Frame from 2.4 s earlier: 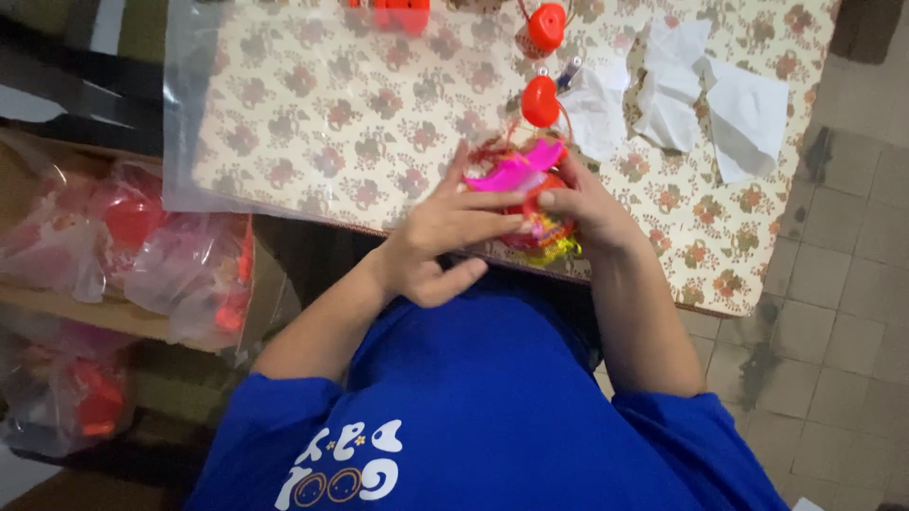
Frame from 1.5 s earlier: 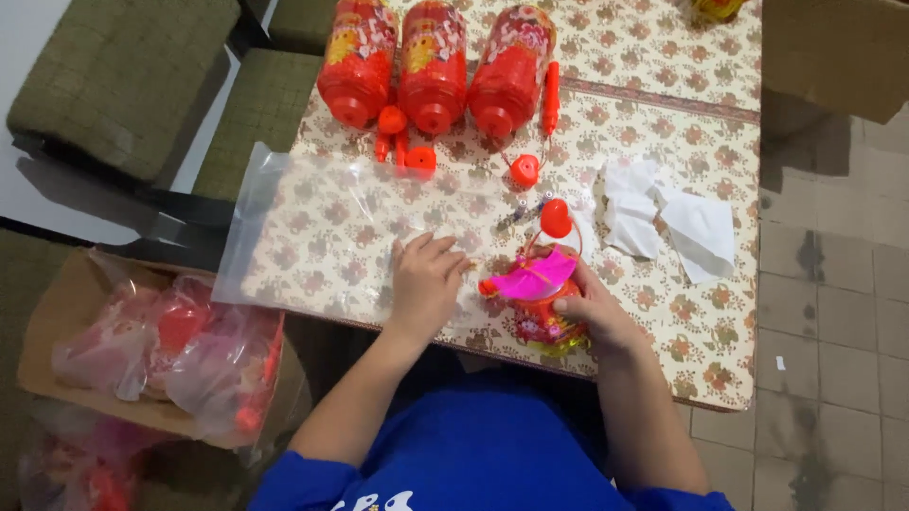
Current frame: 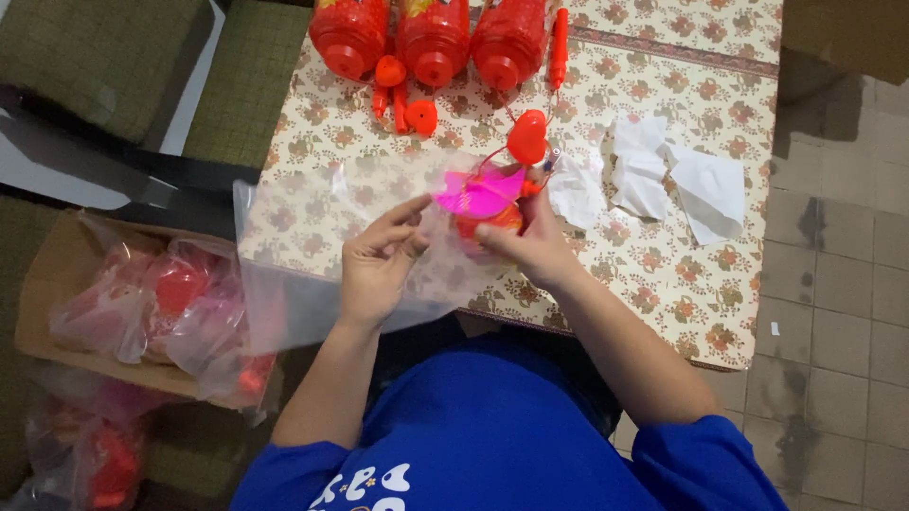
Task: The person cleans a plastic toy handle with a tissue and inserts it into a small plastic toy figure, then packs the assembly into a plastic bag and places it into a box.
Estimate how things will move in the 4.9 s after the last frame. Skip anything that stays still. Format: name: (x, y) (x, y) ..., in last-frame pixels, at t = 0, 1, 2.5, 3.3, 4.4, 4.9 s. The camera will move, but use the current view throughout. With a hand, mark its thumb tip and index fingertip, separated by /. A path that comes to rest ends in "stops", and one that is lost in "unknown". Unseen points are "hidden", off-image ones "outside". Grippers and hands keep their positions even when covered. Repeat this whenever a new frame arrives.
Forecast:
red toy lantern with pink roof: (487, 210) (442, 221) (369, 181) (365, 184) (346, 192) (338, 205)
clear plastic bag: (362, 248) (371, 201) (419, 211) (419, 214) (394, 250) (367, 265)
left hand: (439, 232)/(438, 228) (424, 212)/(429, 207) (511, 295)/(508, 286) (462, 306)/(472, 298) (367, 324)/(351, 291) (314, 313)/(307, 288)
right hand: (478, 235)/(512, 158) (490, 212)/(460, 194) (450, 222)/(448, 198) (418, 217)/(419, 192) (562, 253)/(527, 184) (436, 269)/(412, 282)

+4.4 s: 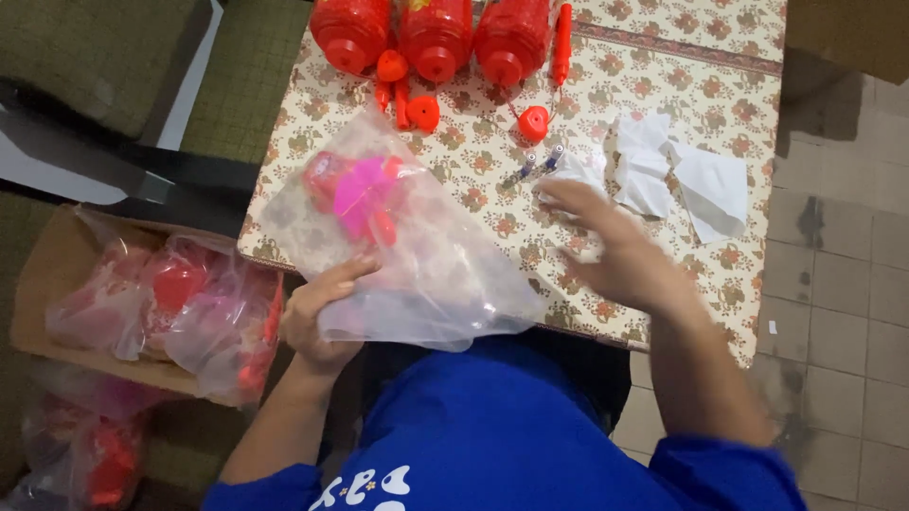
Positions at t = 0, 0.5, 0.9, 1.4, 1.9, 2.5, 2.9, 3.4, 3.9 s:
red toy lantern with pink roof: (349, 189) (341, 202) (361, 202) (381, 203) (394, 199) (398, 209) (390, 206) (405, 204) (418, 217)
clear plastic bag: (398, 248) (371, 263) (370, 233) (383, 207) (383, 199) (380, 210) (366, 212) (363, 185) (402, 179)
left hand: (370, 323)/(354, 289) (316, 312)/(309, 286) (311, 269)/(339, 268) (356, 294)/(324, 244) (334, 246)/(354, 258) (355, 236)/(289, 227) (313, 243)/(268, 215) (434, 281)/(426, 205) (430, 273)/(425, 176)
right hand: (566, 252)/(533, 181) (439, 267)/(416, 280) (481, 238)/(481, 251) (488, 197)/(471, 222) (458, 289)/(428, 203) (446, 200)/(466, 241) (447, 171)/(454, 218) (454, 173)/(456, 216) (453, 176)/(467, 137)

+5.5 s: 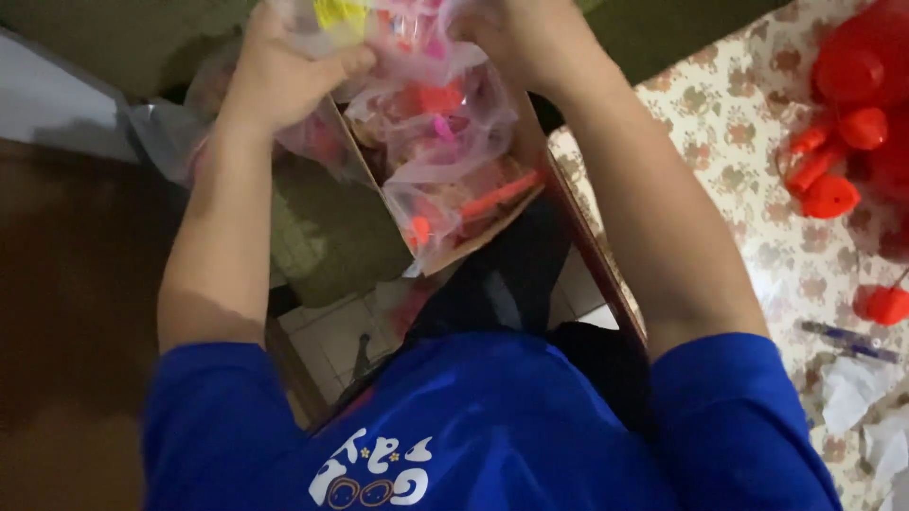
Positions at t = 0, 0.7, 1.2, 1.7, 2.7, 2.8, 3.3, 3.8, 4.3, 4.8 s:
red toy lantern with pink roof: (391, 20) (378, 133) (373, 137) (358, 127) (347, 175) stops
clear plastic bag: (391, 26) (379, 139) (377, 142) (361, 139) (361, 175) stops
red toy lantern with pink roof: (310, 135) (310, 135) (310, 135) (310, 135) (282, 189) (274, 194) (159, 214) (544, 151) (636, 132) (661, 183)
clear plastic bag: (313, 139) (313, 139) (313, 139) (313, 139) (283, 193) (275, 205) (138, 247) (557, 182) (659, 161) (700, 184)
red plastic lantern handle: hidden hidden hidden hidden hidden hidden hidden (657, 114) (729, 96) (700, 119)
left hand: (373, 49)/(351, 4) (398, 192)/(378, 113) (403, 230)/(408, 172) (401, 205)/(397, 154) (298, 213)/(260, 203) (280, 223)/(260, 217) (176, 274)/(123, 230) (525, 256)/(517, 199) (543, 122)/(532, 104) (588, 147)/(593, 134)
right hand: (484, 37)/(511, 15) (418, 120)/(406, 117) (418, 165)/(384, 130) (368, 163)/(368, 115) (303, 270)/(296, 243) (310, 264)/(304, 233) (262, 248)/(285, 174) (651, 217)/(712, 116) (707, 182)/(802, 100) (750, 202)/(768, 126)

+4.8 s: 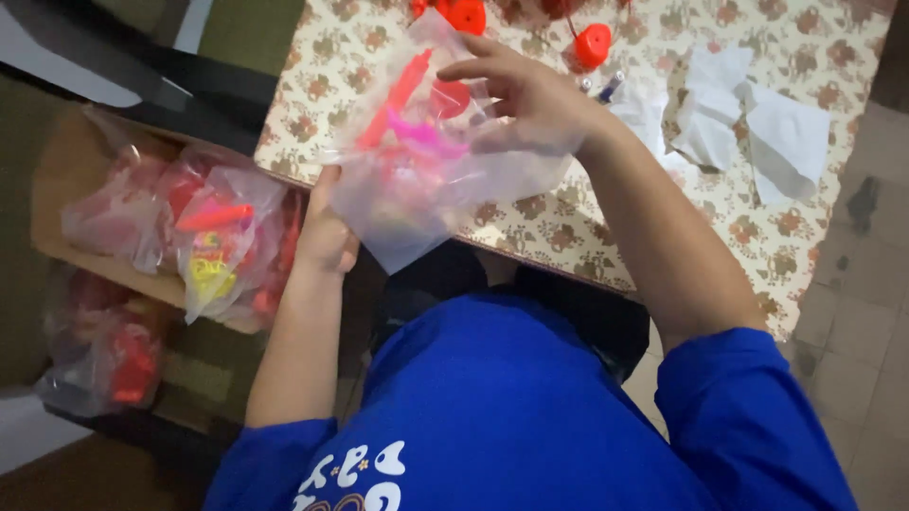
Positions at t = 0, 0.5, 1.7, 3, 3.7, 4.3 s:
red toy lantern with pink roof: (412, 163) (415, 155) (419, 147) (419, 147) (419, 147) (445, 176)
clear plastic bag: (433, 149) (433, 159) (448, 152) (491, 145) (484, 156) (482, 164)
red plastic lantern handle: (396, 99) (374, 91) (359, 115) stops
left hand: (335, 166)/(357, 147) (336, 153)/(343, 153) (543, 242)/(531, 249) (585, 211)/(575, 204) (308, 106)/(322, 122) (337, 95)/(342, 97)
right hand: (470, 145)/(442, 79) (500, 269)/(505, 256) (569, 222)/(576, 207) (577, 190)/(576, 169) (445, 163)/(462, 117) (435, 166)/(442, 113)

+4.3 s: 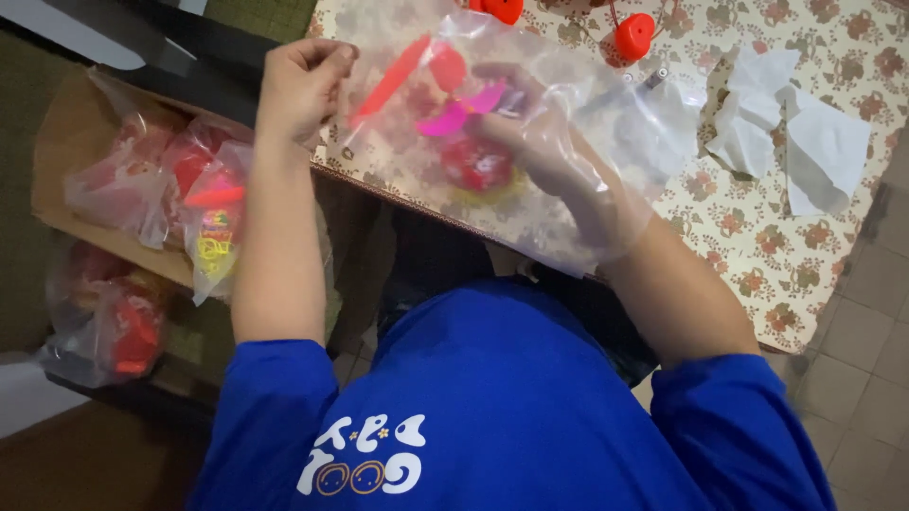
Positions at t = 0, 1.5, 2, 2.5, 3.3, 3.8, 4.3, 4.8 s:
red toy lantern with pink roof: (476, 142) (719, 219) (714, 222) (715, 214) (731, 209) (713, 190) (757, 208) (757, 208)
clear plastic bag: (504, 135) (298, 73) (310, 107) (348, 69) stops
red plastic lantern handle: (391, 80) (590, 170) (584, 177) (596, 173) (544, 100) (525, 106) (525, 128) (526, 145)
left hand: (352, 53)/(358, 55) (198, 119)/(220, 131) (276, 182)/(279, 182) (495, 221)/(492, 204) (525, 101)/(535, 77) (505, 108)/(515, 83) (514, 129)/(522, 109) (537, 149)/(537, 132)
right hand: (467, 130)/(472, 73) (750, 192)/(736, 159) (759, 189)/(734, 161) (739, 181)/(715, 146) (718, 216)/(710, 151) (702, 169)/(717, 127) (558, 167)/(564, 147) (558, 176)/(570, 169)

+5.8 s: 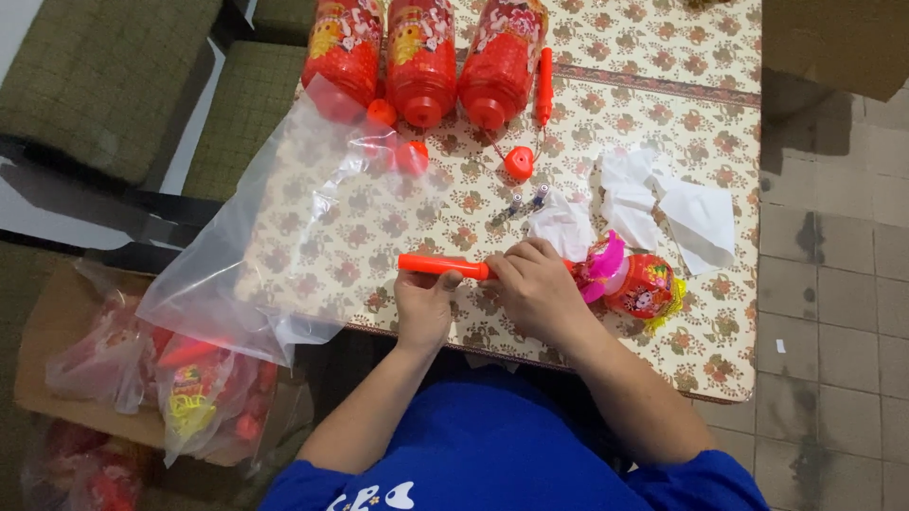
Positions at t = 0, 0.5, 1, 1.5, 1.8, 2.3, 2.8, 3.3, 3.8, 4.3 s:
left hand: (468, 275)/(447, 263) (474, 273)/(460, 252) (475, 271)/(462, 253) (474, 270)/(458, 256) (477, 270)/(463, 256) (475, 269)/(460, 258) (475, 269)/(457, 258) (471, 267)/(454, 260) (441, 261)/(434, 254) (451, 268)/(446, 254)
right hand: (484, 273)/(489, 263) (483, 273)/(489, 260) (482, 274)/(485, 256) (481, 277)/(485, 256) (481, 278)/(485, 258) (480, 278)/(482, 256) (482, 276)/(485, 258) (480, 275)/(482, 257) (490, 270)/(489, 254) (506, 211)/(508, 181)

